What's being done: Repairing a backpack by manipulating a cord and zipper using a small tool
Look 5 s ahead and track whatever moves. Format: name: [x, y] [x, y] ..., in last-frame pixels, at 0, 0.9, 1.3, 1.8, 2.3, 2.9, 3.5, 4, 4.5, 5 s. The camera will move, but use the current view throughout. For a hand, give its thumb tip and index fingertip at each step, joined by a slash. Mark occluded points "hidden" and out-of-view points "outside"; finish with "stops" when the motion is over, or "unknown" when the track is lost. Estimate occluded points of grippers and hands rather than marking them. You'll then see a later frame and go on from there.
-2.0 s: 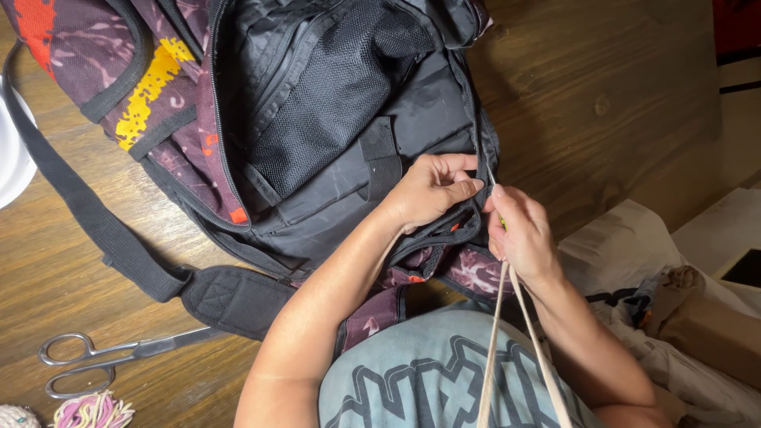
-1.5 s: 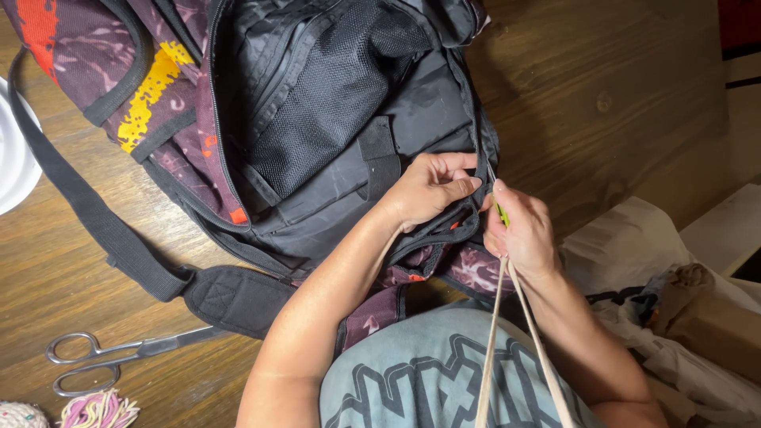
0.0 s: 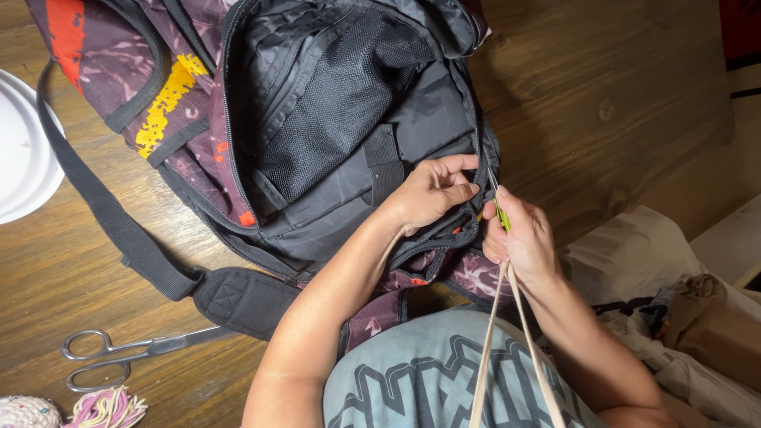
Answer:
purple patterned backpack: [303, 137] [302, 136] [302, 136] [302, 137] [303, 136] [302, 137] [315, 144] [348, 156] stops
yellow-green thread snips: [499, 209] [502, 205] [499, 201] [503, 204] [499, 200] [490, 191] [510, 185] [495, 221] [483, 227] [546, 193]
desk lamp with beige shade and white base: [21, 147] [21, 147] [21, 147] [21, 147] [21, 147] [21, 147] [21, 147] outside outside [87, 276]
left hand: [475, 195]/[483, 167] [475, 196]/[486, 168] [477, 198]/[490, 167] [479, 199]/[491, 167] [473, 195]/[481, 164] [472, 197]/[481, 165] [459, 183]/[460, 154] [170, 207]/[181, 221] [261, 181]/[256, 178] [428, 218]/[395, 180]
right hand: [499, 188]/[484, 213] [501, 181]/[485, 209] [498, 182]/[487, 208] [501, 183]/[491, 211] [496, 179]/[485, 206] [488, 182]/[484, 203] [491, 192]/[502, 187] [475, 225]/[484, 201] [467, 229]/[472, 208] [534, 188]/[517, 194]

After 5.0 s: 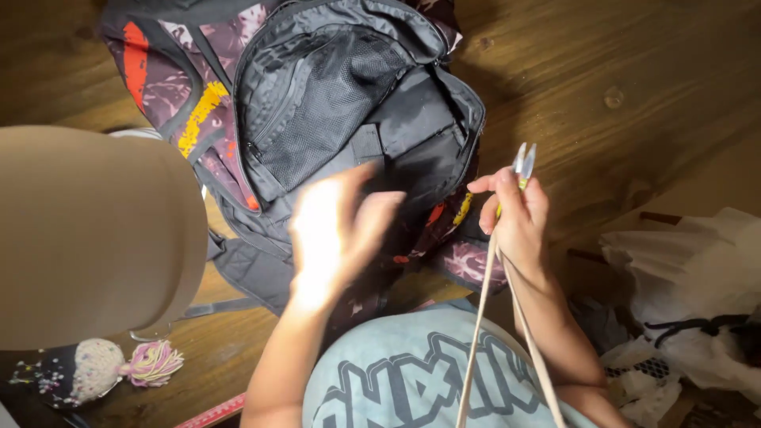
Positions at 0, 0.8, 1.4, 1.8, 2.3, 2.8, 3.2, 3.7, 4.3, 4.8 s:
purple patterned backpack: [309, 137] [313, 120] [302, 118] [296, 122] stops
yellow-green thread snips: [521, 176] [472, 177] [481, 201] [493, 166] [505, 147] [459, 183] [455, 182] [454, 180] [454, 181] [448, 178]
left hand: [395, 197]/[369, 168] [427, 183]/[411, 158] [433, 138]/[437, 144] [437, 157]/[437, 149] [439, 161]/[442, 150] [440, 159]/[444, 151] stops
right hand: [508, 172]/[494, 179] [440, 187]/[457, 174] [436, 194]/[462, 199] [447, 170]/[478, 158] [475, 146]/[482, 129] [466, 160]/[438, 178] [458, 158]/[434, 173] [458, 156]/[435, 173] [457, 158]/[435, 175] [453, 154]/[432, 171]

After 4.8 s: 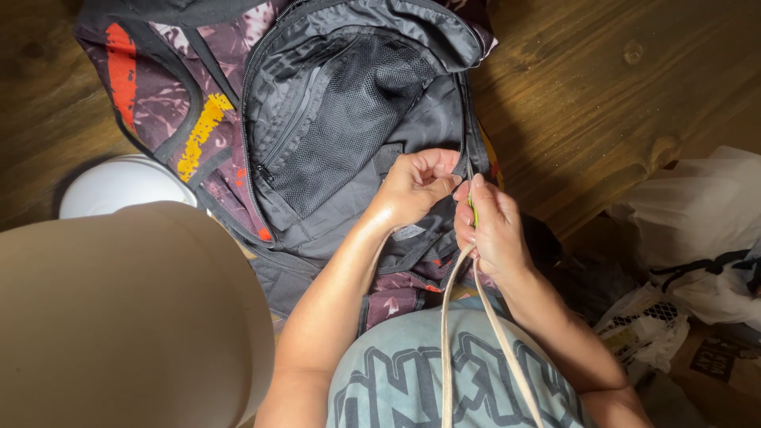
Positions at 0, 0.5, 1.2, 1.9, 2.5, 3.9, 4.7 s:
left hand: [461, 181]/[470, 167] [459, 182]/[470, 166] [457, 182]/[470, 164] [462, 179]/[472, 165] [458, 181]/[470, 166] [458, 183]/[473, 165] [469, 185]/[485, 162]

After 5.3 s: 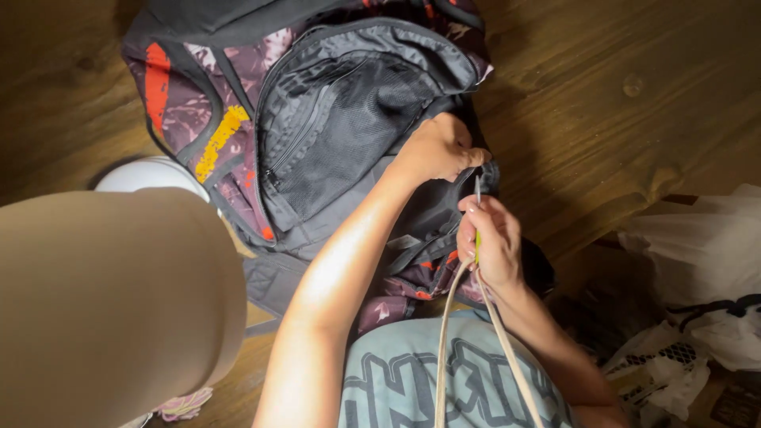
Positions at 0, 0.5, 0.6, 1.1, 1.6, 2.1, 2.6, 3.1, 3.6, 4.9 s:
yellow-green thread snips: [478, 218] [479, 200] [476, 200] [478, 199] [478, 196] [481, 191] [481, 191] [481, 192] [439, 241] [477, 192]
left hand: [483, 157]/[472, 159] [466, 166]/[471, 159] [467, 169]/[471, 160] [464, 173]/[468, 164] [470, 176]/[475, 164] [470, 176]/[476, 160] [469, 175]/[480, 159] [455, 171]/[470, 158] [482, 152]/[466, 145] [456, 166]/[464, 141]
right hand: [471, 203]/[459, 204] [492, 179]/[452, 198] [484, 177]/[456, 184] [482, 178]/[462, 192] [479, 172]/[462, 186] [481, 163]/[465, 184] [478, 165]/[463, 187] [477, 166]/[462, 184] [415, 237]/[421, 224] [480, 167]/[461, 186]

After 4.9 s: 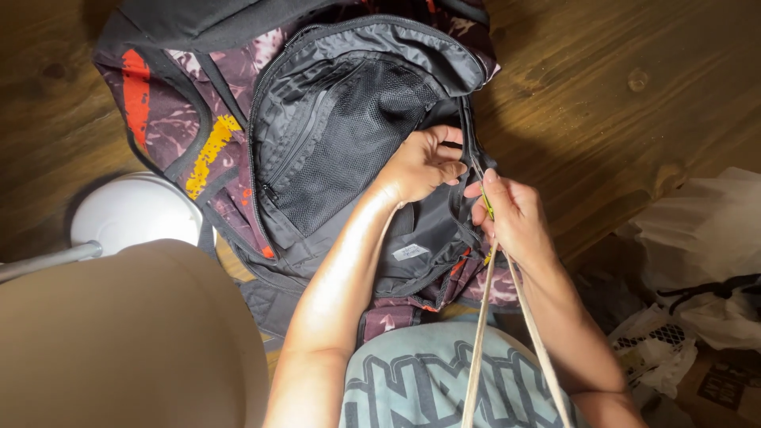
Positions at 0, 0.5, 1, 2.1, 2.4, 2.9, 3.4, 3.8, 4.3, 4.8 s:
yellow-green thread snips: [486, 199] [489, 199] [485, 194] [484, 187] [484, 188] [485, 181] [487, 175] [516, 168] [506, 154] [489, 141]
left hand: [462, 170]/[469, 143] [468, 169]/[475, 146] [468, 168]/[476, 146] [469, 169]/[480, 146] [468, 168]/[478, 144] [469, 167]/[482, 142] [463, 168]/[483, 145] [454, 156]/[470, 140] [442, 136]/[450, 146] [447, 158]/[446, 163]
right hand: [489, 173]/[469, 191] [489, 172]/[470, 192] [490, 169]/[470, 191] [483, 160]/[466, 181] [483, 160]/[468, 184] [487, 152]/[465, 178] [489, 150]/[469, 176] [480, 163]/[504, 144] [481, 153]/[491, 147] [462, 145]/[475, 129]

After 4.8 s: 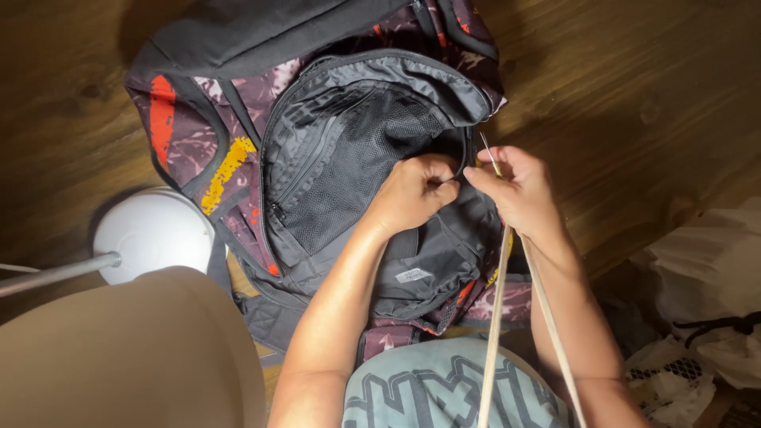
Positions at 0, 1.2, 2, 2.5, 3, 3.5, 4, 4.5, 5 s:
yellow-green thread snips: [496, 169] [517, 181] [489, 215] [486, 210] [488, 206] [489, 200] [491, 202] [486, 194] [488, 192]
left hand: [454, 184]/[453, 189] [476, 165]/[467, 160] [465, 169]/[461, 144] [467, 172]/[465, 140] [467, 173]/[465, 142] [467, 173]/[465, 136] stops
right hand: [469, 172]/[483, 156] [483, 184]/[489, 171] [490, 187]/[469, 201] [488, 181]/[466, 192] [484, 178]/[470, 194] [487, 173]/[471, 189] [486, 173]/[472, 190] [483, 165]/[468, 182] [485, 168]/[469, 184]

